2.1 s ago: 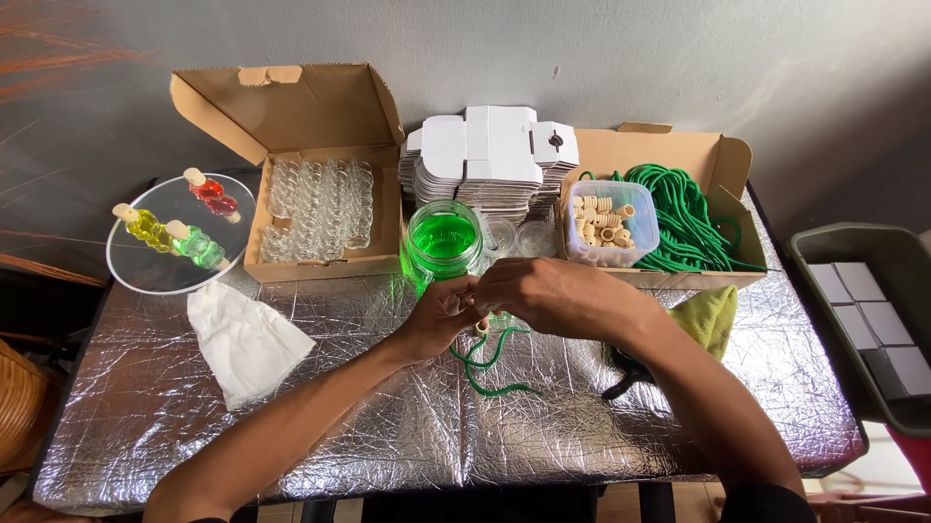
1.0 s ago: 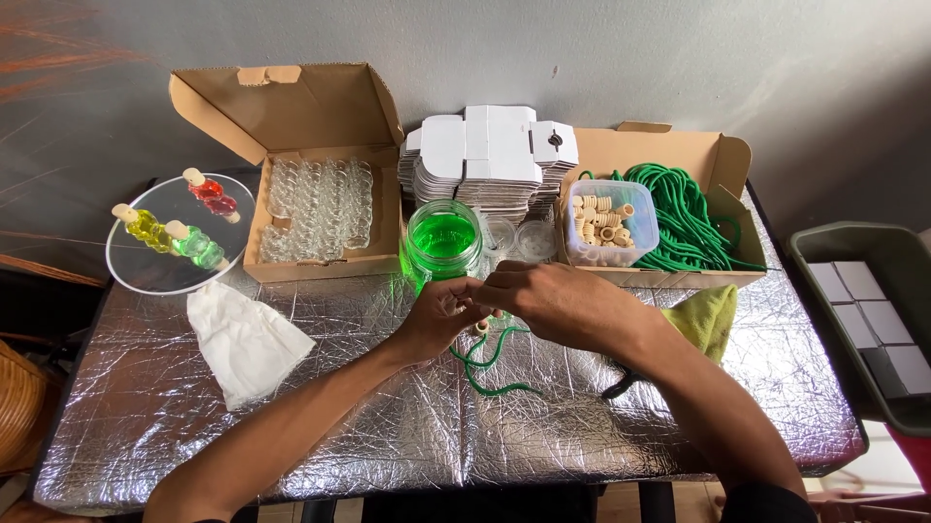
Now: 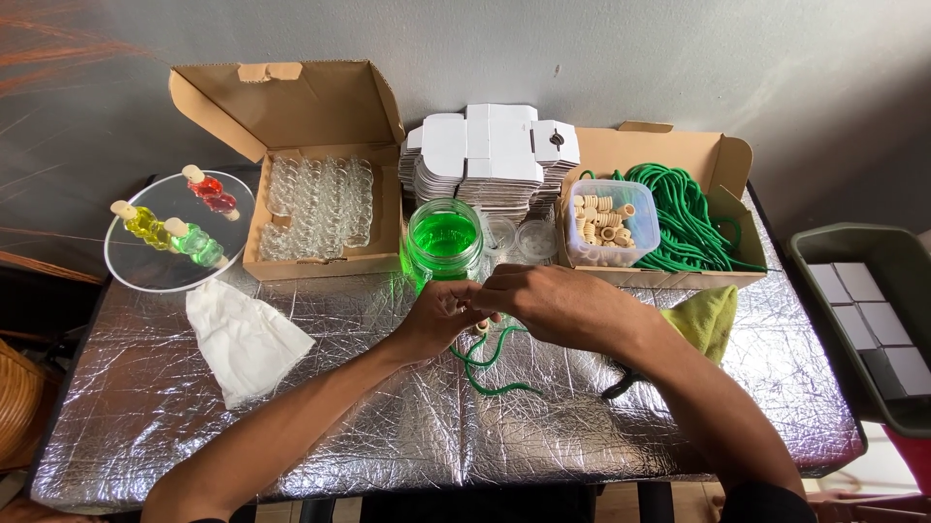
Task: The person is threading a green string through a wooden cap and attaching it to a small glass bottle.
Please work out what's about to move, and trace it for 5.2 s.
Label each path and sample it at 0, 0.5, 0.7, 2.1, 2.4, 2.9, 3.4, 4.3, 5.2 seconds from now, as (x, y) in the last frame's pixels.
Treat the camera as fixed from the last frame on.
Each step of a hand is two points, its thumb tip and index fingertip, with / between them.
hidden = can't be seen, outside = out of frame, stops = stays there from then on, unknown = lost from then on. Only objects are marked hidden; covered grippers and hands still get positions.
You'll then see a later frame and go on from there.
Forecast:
right hand: (518, 306)/(494, 318) (499, 319)/(488, 319) (558, 235)/(549, 233) (600, 228)/(607, 224) (638, 200)/(630, 207) (609, 216)/(619, 213) (606, 223)/(624, 221) (614, 229)/(625, 228) (585, 212)/(595, 205)

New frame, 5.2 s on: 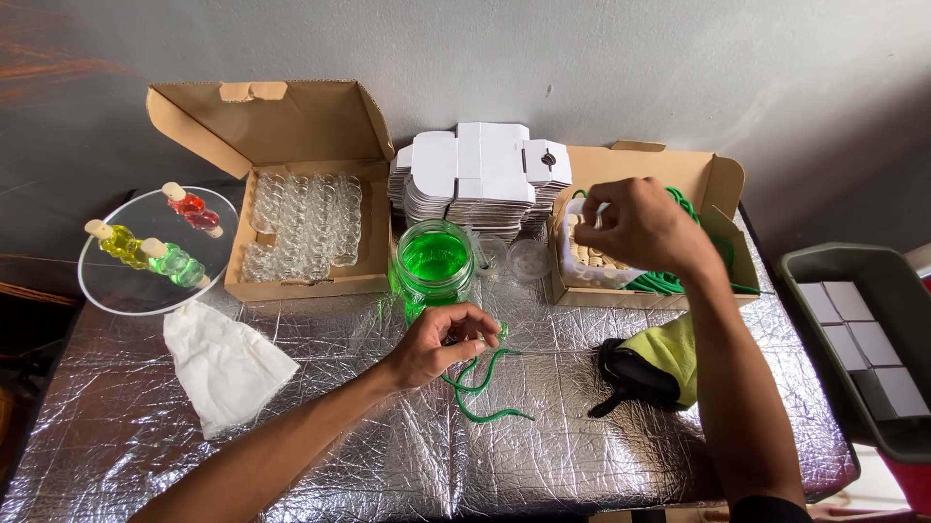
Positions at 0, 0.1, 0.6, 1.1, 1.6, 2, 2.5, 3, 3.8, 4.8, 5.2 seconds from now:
green string: (464, 395) (464, 395) (464, 395) (464, 395) (464, 395) (464, 395) (464, 395) (464, 395) (468, 394) (481, 417) (495, 418)
left hand: (483, 348)/(497, 334) (483, 348)/(497, 334) (481, 326)/(498, 327) (484, 322)/(493, 331) (481, 324)/(494, 323) (480, 327)/(497, 322) (478, 335)/(487, 329) (436, 376)/(457, 364) (438, 388)/(442, 384) (515, 342)/(521, 350) (507, 375)/(501, 368)
right hand: (581, 237)/(590, 230) (564, 243)/(572, 240) (492, 291)/(493, 312) (479, 317)/(486, 322) (478, 309)/(485, 310) (519, 269)/(515, 259) (610, 223)/(611, 227) (580, 248)/(584, 251) (550, 334)/(555, 328) (525, 351)/(509, 343) (542, 386)/(540, 385)

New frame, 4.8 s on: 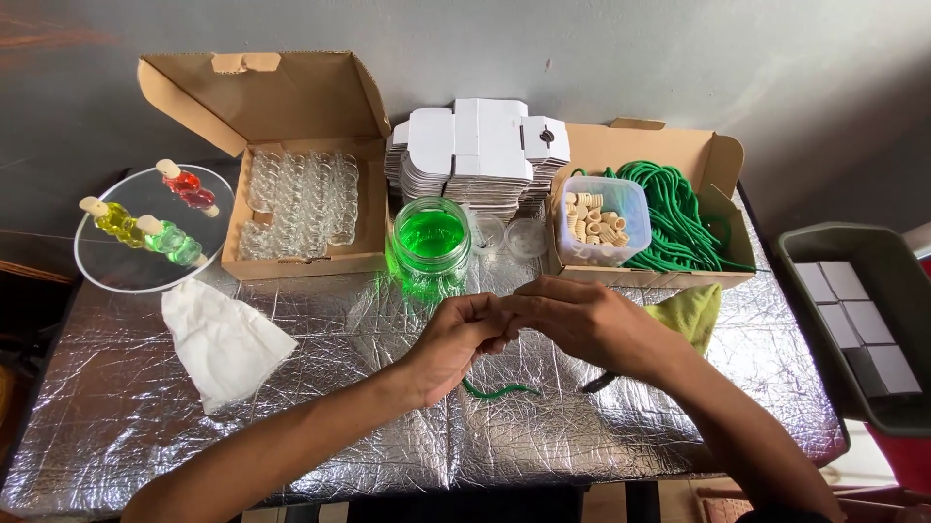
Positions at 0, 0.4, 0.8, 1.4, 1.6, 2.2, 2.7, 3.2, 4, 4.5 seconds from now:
green string: (477, 392) (491, 394) (484, 394) (495, 347) (493, 339) (480, 346) (466, 344) stops
left hand: (511, 318)/(517, 326) (503, 352)/(497, 346) (471, 351)/(493, 327) (495, 335)/(503, 337) (503, 342)/(506, 337) (491, 329)/(501, 322) (489, 332)/(499, 328) (496, 340)/(506, 325) (498, 326)/(508, 321) (497, 327)/(507, 322)
right hand: (520, 325)/(504, 318) (537, 361)/(536, 360) (523, 404)/(539, 386) (513, 347)/(514, 356) (512, 329)/(510, 336) (532, 298)/(520, 314) (502, 324)/(519, 353) (496, 331)/(519, 361) (507, 318)/(536, 350) (506, 316)/(532, 346)

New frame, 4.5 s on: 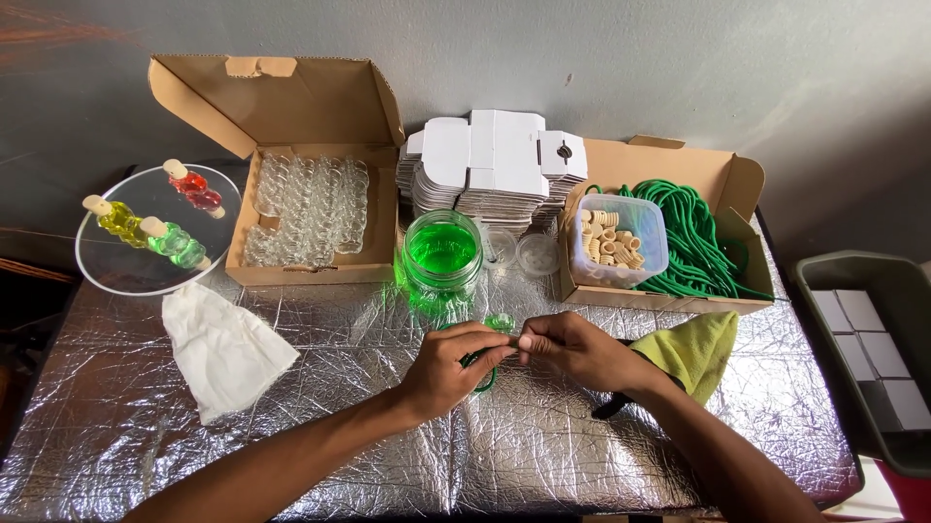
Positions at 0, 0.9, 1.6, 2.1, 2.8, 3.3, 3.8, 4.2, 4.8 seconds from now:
green string: (477, 362) (470, 358) (471, 356) (471, 357) (474, 364) (474, 353) (559, 309) (576, 309) (529, 336)
left hand: (504, 347)/(514, 343) (504, 351)/(512, 349) (504, 348)/(511, 349) (500, 350)/(510, 348) (496, 351)/(502, 347) (504, 350)/(511, 337) (505, 364)/(508, 350) (505, 360)/(506, 346) (498, 347)/(495, 326)
right hand: (514, 338)/(540, 372) (533, 320)/(535, 347) (532, 344)/(513, 346) (517, 356)/(512, 343) (512, 349)/(503, 344) (521, 345)/(516, 345) (625, 265)/(609, 271) (660, 253)/(646, 263) (521, 354)/(514, 333)

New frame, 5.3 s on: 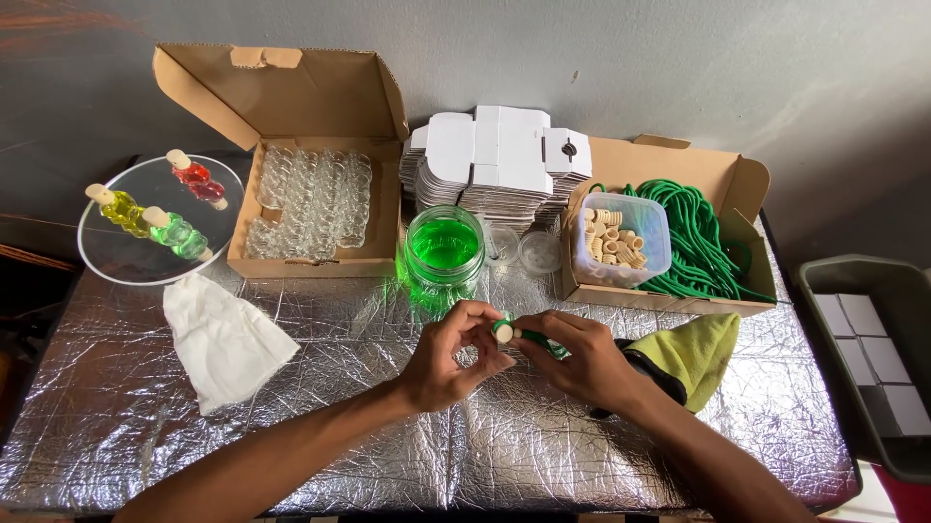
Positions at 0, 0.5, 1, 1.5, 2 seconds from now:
green string: (540, 340) (539, 348) (539, 334) (546, 318) (543, 323)
small wooden bead: (518, 333) (507, 335) (521, 327) (532, 317) (525, 327)
left hand: (512, 361)/(500, 322) (504, 339)/(505, 316) (495, 329)/(487, 311) (487, 329)/(489, 320) (488, 335)/(497, 330)
right hand: (519, 344)/(512, 330) (510, 353)/(504, 341) (520, 338)/(508, 326) (537, 327)/(529, 317) (528, 334)/(518, 323)

